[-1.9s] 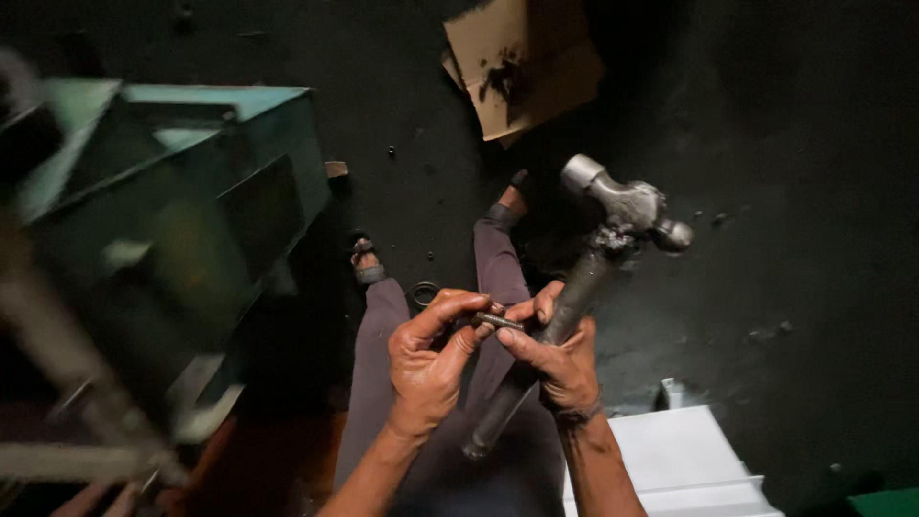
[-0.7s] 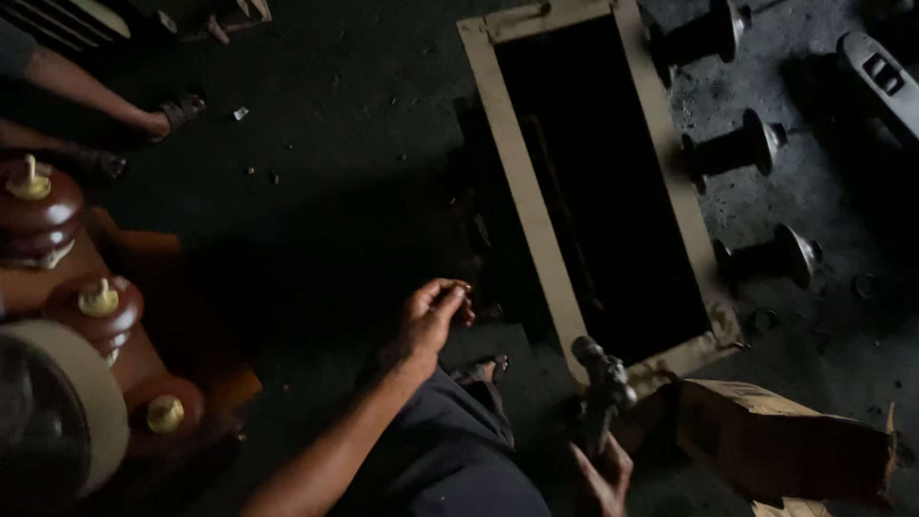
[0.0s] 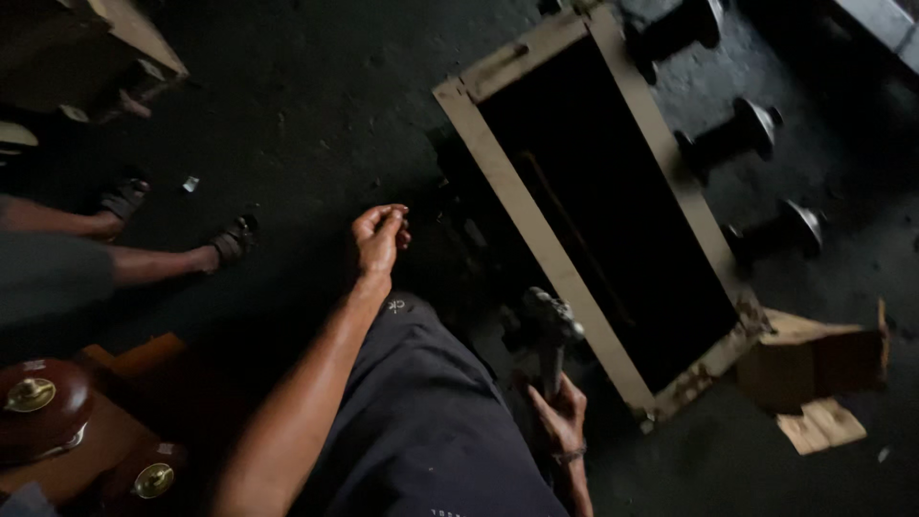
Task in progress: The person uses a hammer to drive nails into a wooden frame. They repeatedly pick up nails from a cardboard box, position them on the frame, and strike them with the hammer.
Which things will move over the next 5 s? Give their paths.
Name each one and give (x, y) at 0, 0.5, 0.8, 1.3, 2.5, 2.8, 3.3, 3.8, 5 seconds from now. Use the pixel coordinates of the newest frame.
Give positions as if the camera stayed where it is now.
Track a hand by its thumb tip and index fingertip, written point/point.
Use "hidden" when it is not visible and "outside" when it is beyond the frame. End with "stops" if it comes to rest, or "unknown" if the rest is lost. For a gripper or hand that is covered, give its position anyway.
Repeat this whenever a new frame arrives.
ball-peen hammer: (551, 349) (510, 244) (505, 243) (510, 252) (504, 116) (501, 115) (502, 115) (503, 111) (497, 117)
left hand: (398, 205)/(406, 208) (455, 128)/(441, 144) (458, 143)/(447, 154) (458, 146)/(443, 149) (470, 126)/(473, 132) (464, 125)/(471, 129) (464, 126)/(469, 135) (463, 116)/(473, 130) (453, 127)/(455, 112)
right hand: (531, 382)/(541, 370) (519, 254)/(502, 285) (514, 248)/(496, 289) (517, 255)/(507, 283) (479, 130)/(501, 137) (475, 123)/(500, 136) (481, 126)/(500, 134) (477, 121)/(501, 132) (473, 123)/(497, 140)

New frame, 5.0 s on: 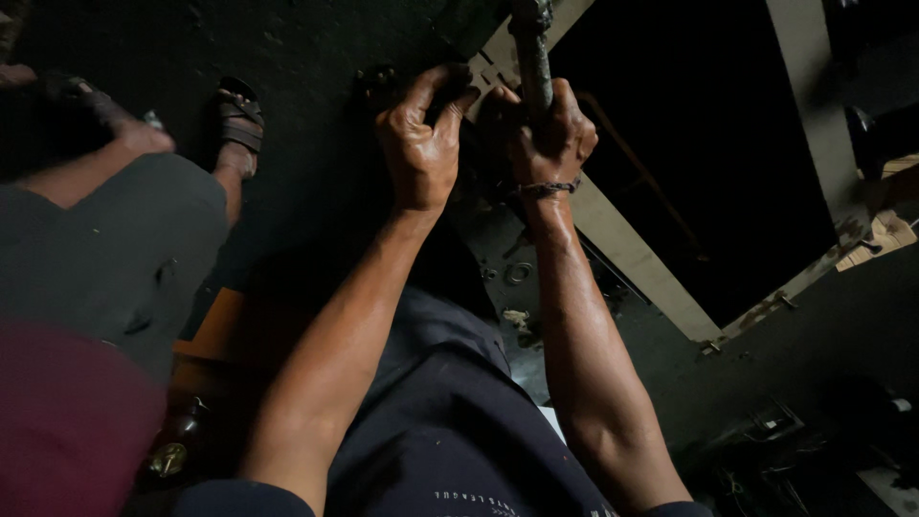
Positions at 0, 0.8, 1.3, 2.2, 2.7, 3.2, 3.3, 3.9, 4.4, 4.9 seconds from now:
ball-peen hammer: (533, 55) (637, 131) (589, 128) (585, 52) (587, 48) (601, 51) (603, 58) (589, 60) (574, 50) (567, 58)
left hand: (467, 91)/(466, 65) (482, 78)/(476, 50) (485, 71)/(479, 49) (450, 95)/(430, 76) (496, 100)/(474, 100) (527, 123)/(525, 119) (519, 129)/(518, 116) (482, 111)/(465, 95) (466, 87)/(474, 52) (461, 90)/(480, 51)
right hand: (496, 73)/(537, 93) (667, 178)/(614, 212) (602, 199)/(604, 189) (531, 108)/(573, 140) (532, 98)/(570, 121) (550, 99)/(575, 126) (546, 101)/(577, 125) (537, 101)/(570, 116) (528, 100)/(567, 122) (525, 99)/(563, 119)

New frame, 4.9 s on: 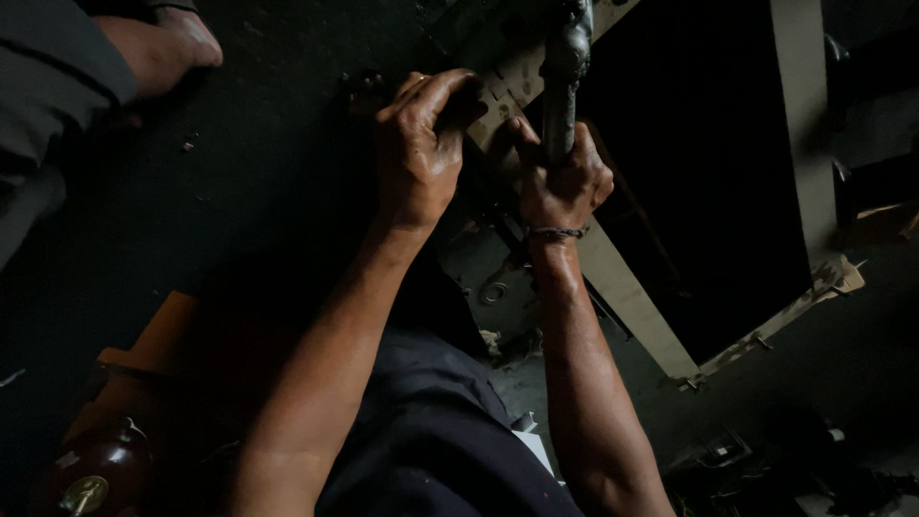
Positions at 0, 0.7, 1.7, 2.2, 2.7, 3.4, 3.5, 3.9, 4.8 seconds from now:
ball-peen hammer: (561, 86) (567, 78) (537, 186) (536, 178) (529, 179) (542, 211) (512, 182) (506, 199) (530, 211)
left hand: (449, 110)/(472, 72) (455, 120)/(484, 90) (475, 111)/(492, 93) (480, 100)/(496, 79) (471, 106)/(497, 89) (463, 94)/(493, 76) (458, 98)/(493, 80) (456, 91)/(490, 88) (460, 119)/(483, 96)
right hand: (515, 124)/(553, 148) (518, 122)/(557, 151) (564, 239)/(561, 255) (549, 217)/(551, 237) (531, 205)/(534, 243) (509, 200)/(511, 232) (506, 200)/(502, 234) (508, 205)/(492, 240) (525, 237)/(519, 255)

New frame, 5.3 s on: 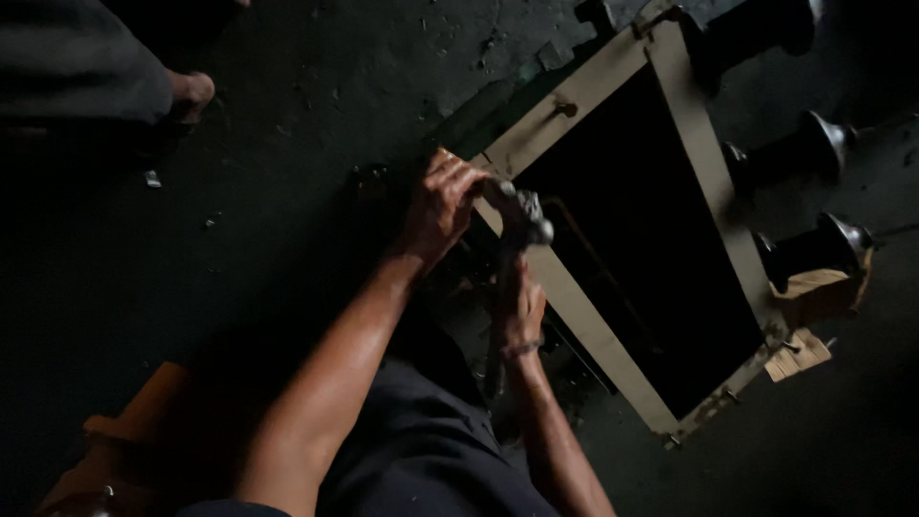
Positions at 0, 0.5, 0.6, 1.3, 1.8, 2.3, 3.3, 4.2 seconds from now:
ball-peen hammer: (514, 244) (525, 215) (539, 207) (539, 197) (545, 211) (558, 216) (552, 255) (499, 429)
left hand: (468, 190)/(486, 178) (481, 179)/(487, 171) (482, 180)/(486, 172) (491, 165)/(489, 156) (500, 164)/(493, 162) (493, 183)/(503, 171) (477, 190)/(498, 155) (434, 213)/(465, 164)
right hand: (527, 265)/(509, 301) (545, 240)/(542, 273) (555, 224)/(545, 284) (562, 193)/(569, 267) (570, 212)/(566, 252) (572, 221)/(559, 273) (566, 269)/(544, 304) (504, 452)/(493, 446)

